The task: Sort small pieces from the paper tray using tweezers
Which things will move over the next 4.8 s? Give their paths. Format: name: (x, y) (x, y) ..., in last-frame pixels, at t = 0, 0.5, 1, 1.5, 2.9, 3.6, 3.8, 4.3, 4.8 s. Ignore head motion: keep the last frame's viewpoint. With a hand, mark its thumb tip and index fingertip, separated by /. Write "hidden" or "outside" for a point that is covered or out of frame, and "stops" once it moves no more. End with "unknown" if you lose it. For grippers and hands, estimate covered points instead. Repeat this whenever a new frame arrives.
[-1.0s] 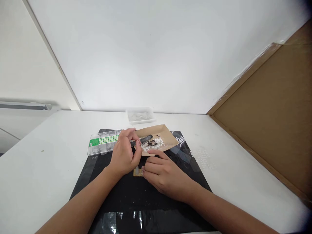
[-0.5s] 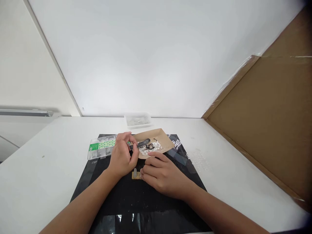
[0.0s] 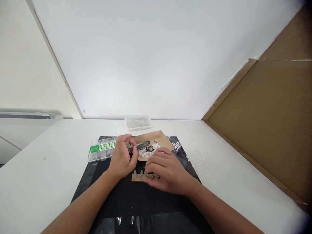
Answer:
black nail file: (139, 147) (143, 145) (143, 145) (144, 145) (142, 145) (152, 141) (151, 141) (150, 141) (147, 140)
left hand: (135, 147)/(132, 136) (141, 148)/(140, 151) (138, 146)/(143, 143) (138, 146)/(142, 137) (142, 147)/(138, 148) (149, 148)/(150, 143) (148, 147)/(149, 145) (146, 146)/(149, 145) (144, 144)/(147, 145)
right hand: (144, 175)/(150, 174) (181, 132)/(182, 138) (188, 135)/(194, 140) (198, 151)/(199, 148) (156, 146)/(154, 147) (157, 143)/(156, 144) (157, 143)/(157, 144) (153, 143)/(154, 148) (152, 141)/(153, 146)

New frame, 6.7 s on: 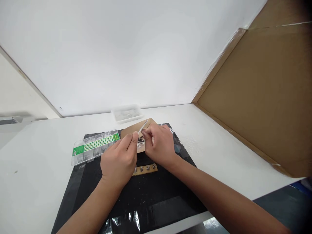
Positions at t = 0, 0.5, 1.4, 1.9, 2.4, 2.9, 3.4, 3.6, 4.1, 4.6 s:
black nail file: (140, 130) (140, 129) (139, 129) (133, 136) (135, 136) (136, 136) (136, 137) (135, 136) stops
clear artificial nail tip: (142, 131) (143, 129) (139, 132) (139, 134) (139, 137) (142, 143) (140, 143) (142, 156) (142, 169) (141, 168)
left hand: (134, 141)/(137, 134) (133, 142)/(137, 134) (130, 141)/(136, 131) (129, 138)/(134, 130) (137, 139)/(141, 133) (142, 143)/(144, 140) (137, 141)/(140, 143) (128, 139)/(133, 132) (123, 139)/(110, 120) (125, 142)/(120, 126)
right hand: (144, 132)/(146, 138) (144, 131)/(146, 137) (142, 133)/(144, 139) (141, 135)/(142, 137) (141, 137)/(145, 141) (141, 143)/(144, 140) (140, 149)/(144, 143) (139, 164)/(142, 152) (141, 182)/(143, 167) (140, 180)/(143, 166)

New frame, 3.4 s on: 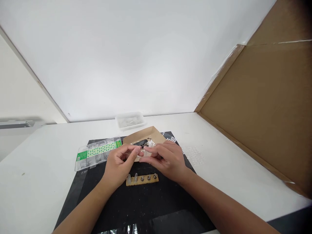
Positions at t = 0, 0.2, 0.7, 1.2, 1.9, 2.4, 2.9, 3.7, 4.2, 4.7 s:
black nail file: (138, 144) (137, 144) (135, 144) (135, 144) (135, 145) (134, 146) stops
clear artificial nail tip: (142, 151) (144, 164) (143, 179) stops
left hand: (139, 149)/(142, 151) (130, 147)/(136, 140) (126, 146)/(115, 128) (128, 150)/(124, 134) (128, 150)/(124, 136) (130, 150)/(124, 137) (129, 150)/(123, 137) (130, 151)/(123, 139) (129, 151)/(124, 139) (128, 151)/(123, 136)
right hand: (142, 157)/(146, 151) (140, 172)/(144, 160) (142, 192)/(144, 176) (141, 190)/(145, 175) (141, 194)/(144, 173) (144, 193)/(144, 177) (146, 185)/(144, 182) (144, 179)/(149, 185) (144, 179)/(149, 184) (145, 180)/(145, 182)

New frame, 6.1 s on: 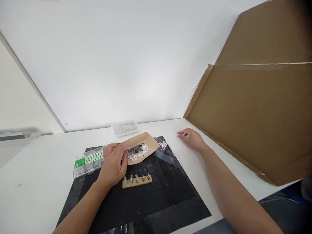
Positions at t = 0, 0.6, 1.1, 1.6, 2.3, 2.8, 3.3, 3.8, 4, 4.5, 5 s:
black nail file: (132, 150) (133, 150) (133, 149) (133, 151) (138, 145) stops
clear artificial nail tip: hidden hidden (161, 135) (148, 149) (144, 144) (147, 141) (144, 142) stops
left hand: (125, 154)/(130, 148) (124, 152)/(128, 147) (127, 148)/(128, 148) (129, 150)/(128, 152) (136, 147)/(137, 154) (137, 150)/(141, 155) (136, 150)/(138, 158) (137, 150)/(140, 159) (136, 150)/(139, 158) stops
right hand: (179, 135)/(178, 134) (177, 137)/(178, 139) (162, 135)/(159, 134) (148, 148)/(150, 149) (146, 143)/(145, 145) (148, 142)/(149, 145) (145, 142)/(148, 148) (145, 143)/(147, 149) (145, 143)/(147, 149) (145, 144)/(146, 150) (147, 142)/(147, 145)

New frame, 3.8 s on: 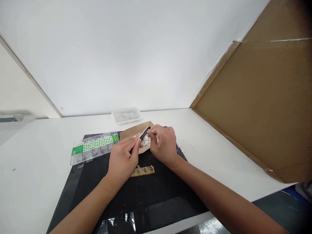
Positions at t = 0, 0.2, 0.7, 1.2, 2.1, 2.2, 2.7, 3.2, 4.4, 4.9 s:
black nail file: (141, 136) (141, 136) (141, 134) (142, 136) (144, 136) (144, 135) (145, 134) (144, 136) (142, 136) (134, 134)
clear artificial nail tip: (148, 132) (147, 132) (146, 134) (148, 133) (146, 138) (148, 133) (149, 133) (146, 136) (144, 137) (142, 140)
left hand: (140, 141)/(142, 150) (139, 141)/(142, 149) (139, 141)/(142, 147) (138, 141)/(142, 147) (138, 146)/(143, 139) (138, 146)/(143, 139) (137, 148)/(142, 138) (137, 146)/(141, 138) (132, 146)/(138, 136) (130, 138)/(133, 130)
right hand: (149, 133)/(150, 140) (148, 134)/(150, 140) (148, 135)/(149, 141) (151, 133)/(151, 136) (149, 135)/(150, 140) (149, 134)/(150, 139) (150, 133)/(151, 138) (148, 134)/(149, 139) (146, 137)/(147, 142) (143, 140)/(144, 141)

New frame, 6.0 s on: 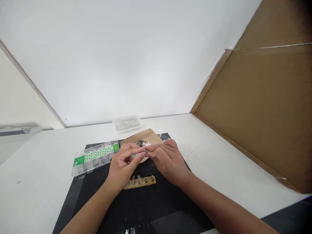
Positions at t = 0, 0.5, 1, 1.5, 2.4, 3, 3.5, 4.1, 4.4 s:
clear artificial nail tip: (145, 151) (146, 153) (145, 153) (145, 156) (150, 167) (147, 179) stops
left hand: (143, 154)/(147, 149) (143, 153)/(146, 151) (144, 154)/(145, 151) (143, 155)/(141, 155) (136, 154)/(136, 159) (132, 160)/(139, 158) (132, 165)/(139, 165) stops
right hand: (149, 152)/(151, 158) (147, 153)/(153, 160) (144, 154)/(146, 149) (141, 161)/(143, 153) (146, 174)/(151, 164) (145, 192)/(150, 176) stops

